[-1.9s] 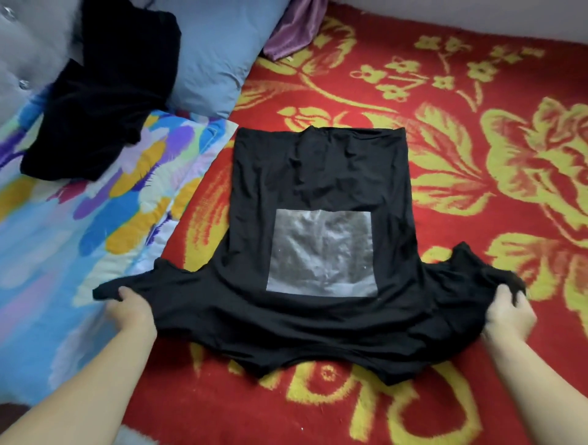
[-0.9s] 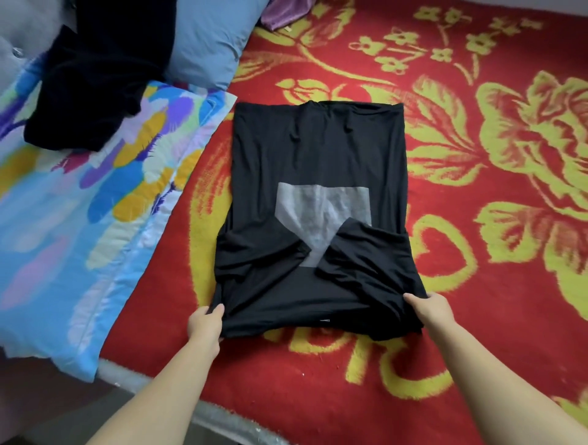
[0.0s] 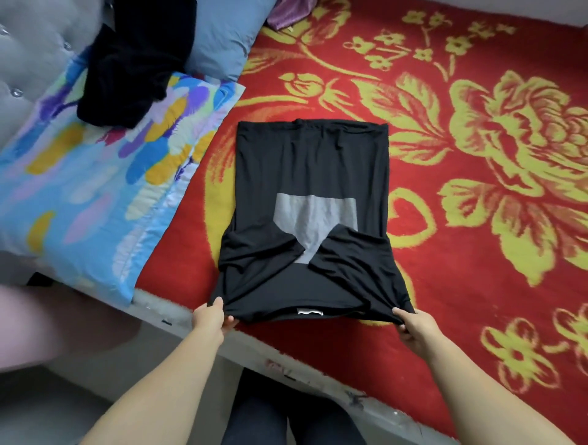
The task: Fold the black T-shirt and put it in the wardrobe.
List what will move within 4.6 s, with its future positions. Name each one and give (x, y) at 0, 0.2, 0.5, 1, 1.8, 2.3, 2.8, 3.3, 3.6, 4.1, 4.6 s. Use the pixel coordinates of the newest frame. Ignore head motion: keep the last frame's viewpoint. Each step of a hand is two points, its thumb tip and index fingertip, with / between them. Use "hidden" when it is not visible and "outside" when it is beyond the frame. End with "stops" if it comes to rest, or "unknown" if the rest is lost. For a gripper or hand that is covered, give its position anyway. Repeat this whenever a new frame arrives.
black T-shirt: (312, 220) (310, 253) (309, 242) (309, 202) (308, 204) (313, 227) (319, 224) (318, 224) (325, 214) (357, 221) (351, 212)
left hand: (219, 299)/(222, 302) (213, 344)/(214, 349) (223, 299)/(226, 301) (238, 164)/(242, 164) (234, 253)/(262, 219) (276, 300)/(275, 265) (244, 196)/(238, 195) (239, 203)/(229, 200) (255, 176)/(255, 173) (378, 156)/(367, 154) (344, 254)/(323, 258)
right hand: (394, 313)/(397, 312) (397, 356)/(402, 358) (392, 315)/(400, 316) (384, 159)/(385, 155) (375, 270)/(353, 236) (395, 267)/(380, 238) (253, 314)/(249, 283) (253, 309)/(250, 295) (280, 259)/(278, 255) (405, 249)/(403, 245) (395, 245)/(399, 252)

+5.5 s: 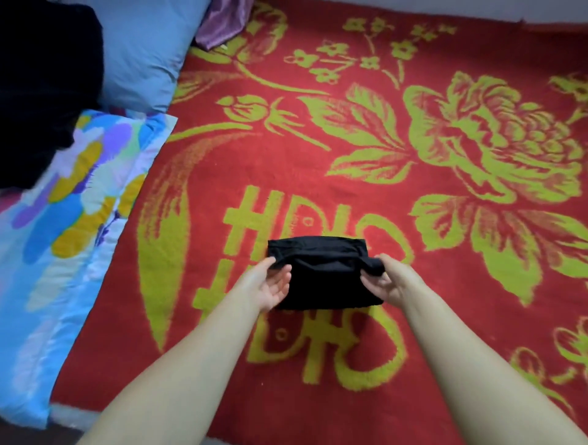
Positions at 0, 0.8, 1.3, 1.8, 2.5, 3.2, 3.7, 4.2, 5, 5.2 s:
black T-shirt: (322, 273) (313, 256) (223, 323) hidden hidden hidden outside outside stops
left hand: (278, 259)/(287, 265) (286, 289)/(306, 258) (225, 303)/(252, 265) outside unknown
right hand: (372, 261)/(369, 263) (358, 306)/(331, 267) (313, 291)/(281, 263) outside unknown

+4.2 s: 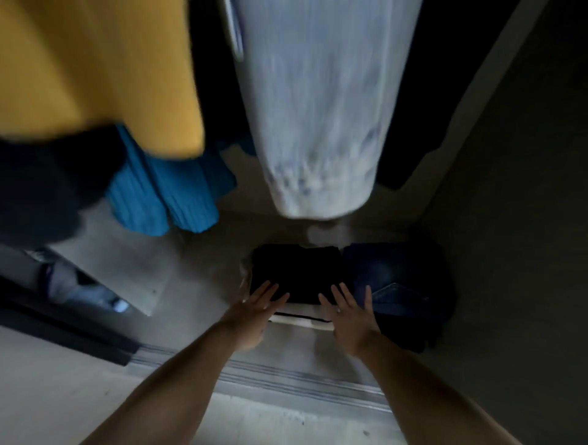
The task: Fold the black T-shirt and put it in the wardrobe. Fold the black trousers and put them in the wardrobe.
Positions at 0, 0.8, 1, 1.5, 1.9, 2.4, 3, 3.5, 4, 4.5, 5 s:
left hand: (258, 323)/(283, 287) outside/(476, 297) unknown
right hand: (337, 323)/(323, 290) outside unknown

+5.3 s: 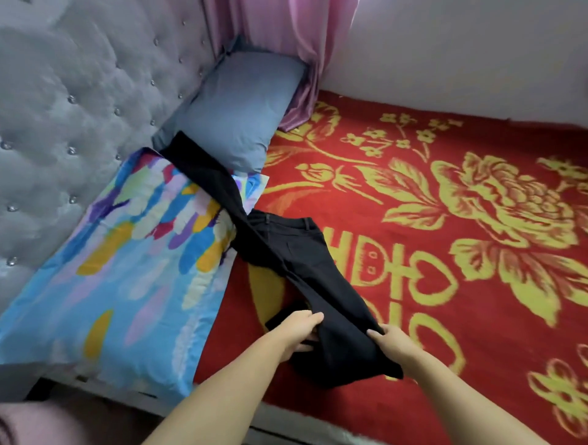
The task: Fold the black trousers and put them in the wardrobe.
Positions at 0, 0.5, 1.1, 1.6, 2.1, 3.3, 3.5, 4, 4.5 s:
black trousers: (308, 280) (297, 270) (283, 272) (281, 258) (400, 234) (565, 244) (531, 198) (414, 261) (379, 295)
left hand: (322, 316)/(330, 323) (259, 253)/(275, 237) (274, 290)/(266, 294) (270, 285)/(263, 286) (364, 277)/(348, 257) (448, 252)/(442, 250) (420, 131)/(427, 128) (332, 249)/(326, 249) (395, 289)/(394, 274)
right hand: (369, 330)/(363, 334) (345, 312)/(347, 309) (272, 246)/(285, 246) (322, 208)/(317, 218) (486, 193)/(473, 200) outside outside (535, 309)/(517, 317) (503, 315)/(500, 306)

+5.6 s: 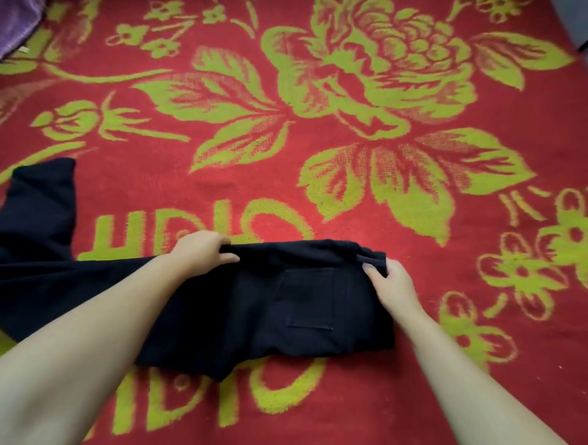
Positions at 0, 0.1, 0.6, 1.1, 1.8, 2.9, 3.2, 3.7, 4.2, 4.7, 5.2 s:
black trousers: (216, 303) (220, 303) (296, 291) (280, 296) (200, 281) (128, 378) (181, 310) (198, 300) (221, 301) (123, 335) (232, 310)
left hand: (239, 257)/(225, 249) (242, 258)/(229, 240) (298, 255)/(290, 237) (167, 287)/(163, 253) (15, 274)/(13, 261) outside outside outside outside outside (78, 309)/(64, 288)
right hand: (367, 267)/(366, 262) (366, 262)/(373, 257) (475, 259)/(487, 254) (295, 277)/(292, 242) (146, 253)/(152, 242) (118, 344)/(115, 350) (133, 271)/(144, 264) (130, 334)/(139, 288) (155, 345)/(137, 305) (29, 289)/(57, 284) (178, 290)/(189, 256)

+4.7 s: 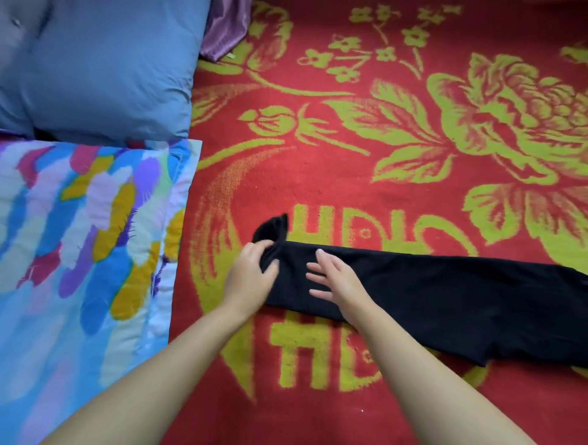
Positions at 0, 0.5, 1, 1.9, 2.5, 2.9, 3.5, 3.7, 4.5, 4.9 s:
black trousers: (432, 301) (456, 302) (449, 298) (515, 308) (568, 317) outside (582, 321) (582, 321) (577, 312) outside
left hand: (274, 259)/(272, 241) (298, 277)/(282, 257) (301, 262)/(294, 249) (407, 289)/(379, 271) (482, 291)/(458, 271) (539, 310)/(542, 295) (549, 330)/(534, 289) (554, 402)/(545, 348) (520, 343)/(536, 307) (581, 305)/outside
right hand: (314, 253)/(312, 253) (382, 277)/(390, 251) (338, 307)/(338, 279) (487, 298)/(496, 271) (506, 283)/(492, 269) outside outside outside/(581, 343) outside/(575, 308) outside

